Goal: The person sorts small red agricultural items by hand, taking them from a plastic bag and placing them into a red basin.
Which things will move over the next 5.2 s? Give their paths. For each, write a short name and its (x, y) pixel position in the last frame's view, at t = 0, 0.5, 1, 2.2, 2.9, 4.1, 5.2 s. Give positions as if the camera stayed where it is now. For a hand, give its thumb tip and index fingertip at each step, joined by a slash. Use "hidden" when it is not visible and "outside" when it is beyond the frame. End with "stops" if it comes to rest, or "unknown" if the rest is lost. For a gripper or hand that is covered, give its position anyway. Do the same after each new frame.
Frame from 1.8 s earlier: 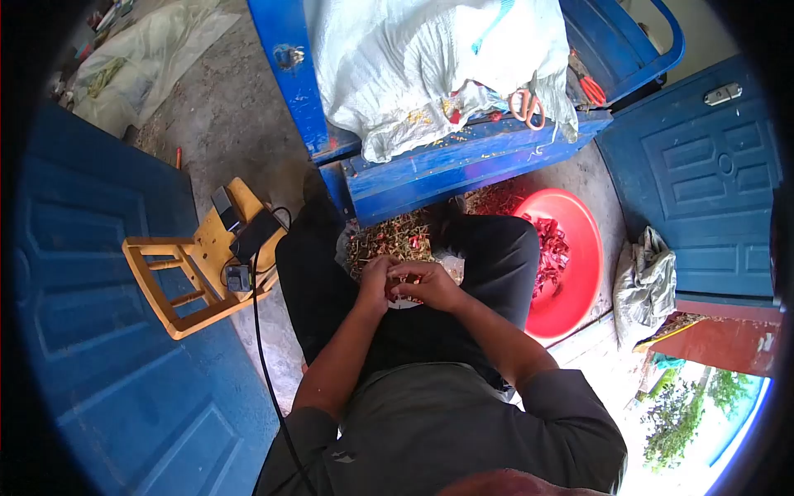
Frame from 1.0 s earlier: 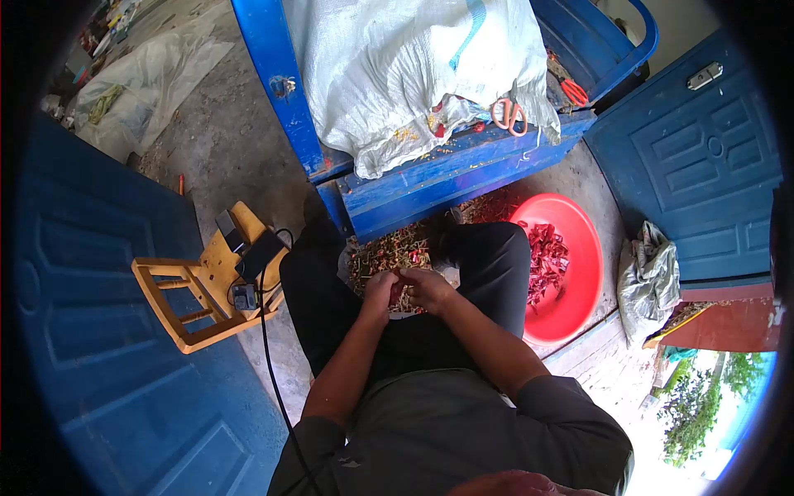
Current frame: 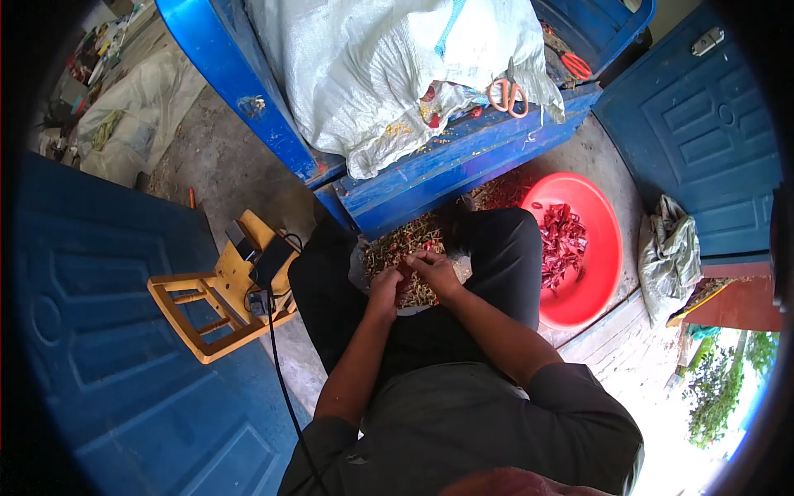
dried red chili pepper: (404, 272) (410, 272) (421, 257) (427, 256) hidden hidden hidden
dried red chili pepper: hidden hidden hidden hidden hidden (421, 255) (408, 272)
left hand: (401, 274)/(406, 270) (404, 272)/(408, 271) (414, 260)/(421, 254) (409, 269)/(415, 266) (394, 273)/(399, 271) (403, 273)/(407, 272) (402, 267)/(411, 265)
right hand: (410, 259)/(408, 259) (418, 253)/(411, 262) (430, 244)/(432, 244) (437, 247)/(438, 242) (436, 102)/(437, 90) (430, 250)/(422, 246) (408, 274)/(413, 271)

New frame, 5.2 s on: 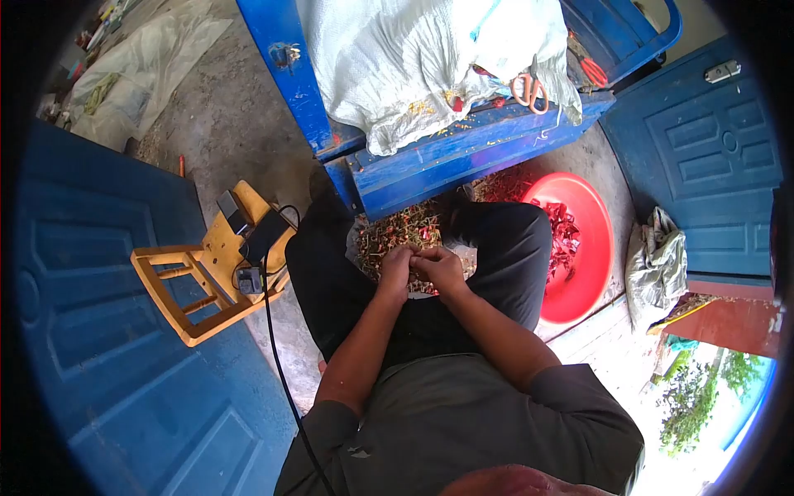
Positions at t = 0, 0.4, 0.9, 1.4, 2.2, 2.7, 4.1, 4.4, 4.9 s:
dried red chili pepper: (413, 258) (413, 255) (413, 248) (413, 251) (428, 252) hidden hidden hidden hidden
left hand: (407, 252)/(416, 251) (408, 252)/(415, 247) (411, 245)/(416, 240) (407, 248)/(414, 245) (418, 248)/(423, 244) (407, 258)/(411, 252) (427, 255)/(432, 257) (404, 251)/(408, 251) (409, 248)/(413, 249)
right hand: (413, 259)/(418, 257) (416, 249)/(418, 251) (423, 244)/(422, 245) (418, 244)/(424, 245) (440, 235)/(435, 243) (455, 236)/(455, 228) (533, 156)/(535, 142) (509, 74)/(505, 61) (482, 80)/(481, 65)

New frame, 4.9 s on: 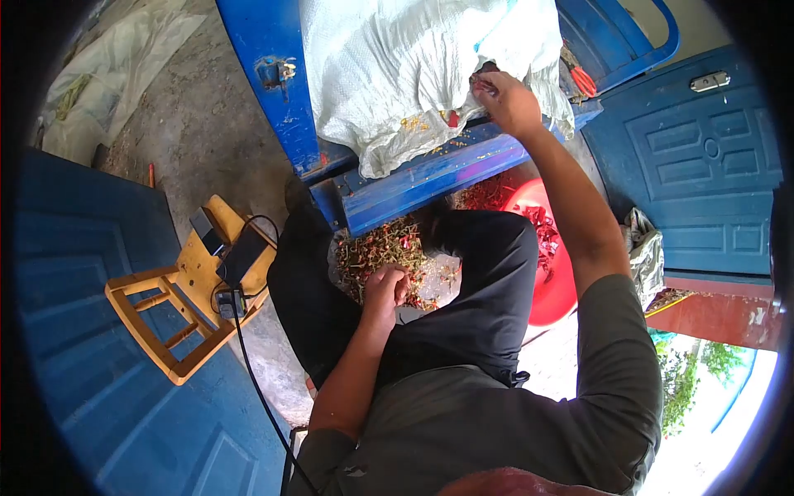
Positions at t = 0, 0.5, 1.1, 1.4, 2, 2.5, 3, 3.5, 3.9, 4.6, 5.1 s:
dried red chili pepper: (481, 84) (467, 194) (408, 301) (404, 302) hidden hidden (414, 286) (392, 282) (407, 283) hidden hidden
left hand: (400, 273)/(405, 273) (404, 278)/(409, 280) (398, 281)/(405, 281) (395, 280)/(403, 281) (415, 289)/(420, 289) (398, 291)/(403, 283) (411, 284)/(415, 283) (396, 287)/(404, 275) (402, 287)/(410, 282) (418, 285)/(424, 286) (396, 283)/(401, 281)
right hand: (481, 95)/(481, 77) (470, 198)/(461, 191) (424, 306)/(413, 297) (419, 308)/(409, 298) (400, 294)/(401, 280) (422, 289)/(417, 287) (422, 274)/(427, 273) (467, 254)/(470, 255) (426, 290)/(426, 271) (555, 212)/(559, 201) (438, 96)/(452, 80)

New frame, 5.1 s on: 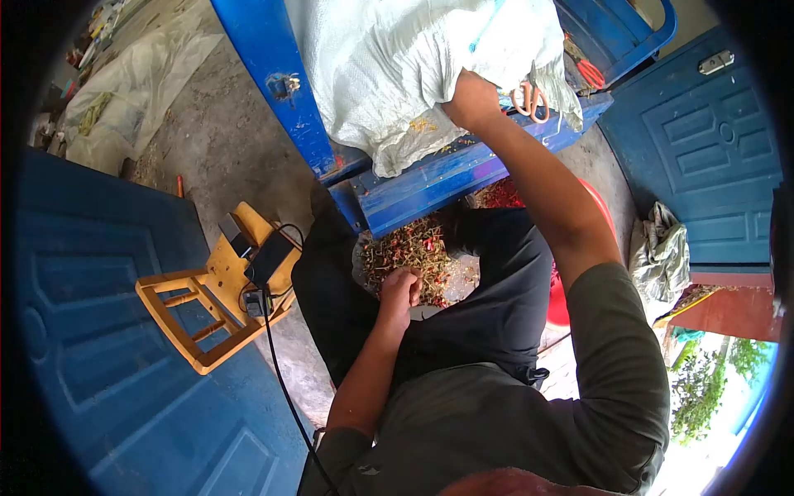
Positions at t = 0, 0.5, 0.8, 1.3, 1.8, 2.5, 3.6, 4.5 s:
white woven plastic sack: (419, 72) (419, 72) (419, 72) (419, 72) (423, 73) (424, 76) (437, 64) (437, 64)
dried red chili pepper: hidden (472, 94) (487, 101) (567, 224) hidden hidden hidden hidden
dried red chili pepper: hidden hidden hidden hidden hidden hidden (466, 136) (419, 290)
left hand: (414, 277)/(418, 276) (417, 279)/(421, 277) (422, 277)/(425, 277) (430, 277)/(435, 277) (414, 280)/(419, 278) (418, 275)/(422, 275) (416, 283)/(421, 282) (406, 280)/(416, 281)
right hand: (443, 97)/(455, 81) (470, 100)/(471, 89) (481, 105)/(483, 82) (575, 215)/(582, 206) (425, 61)/(434, 55) (425, 104)/(424, 77) (478, 124)/(477, 121) (423, 300)/(426, 287)

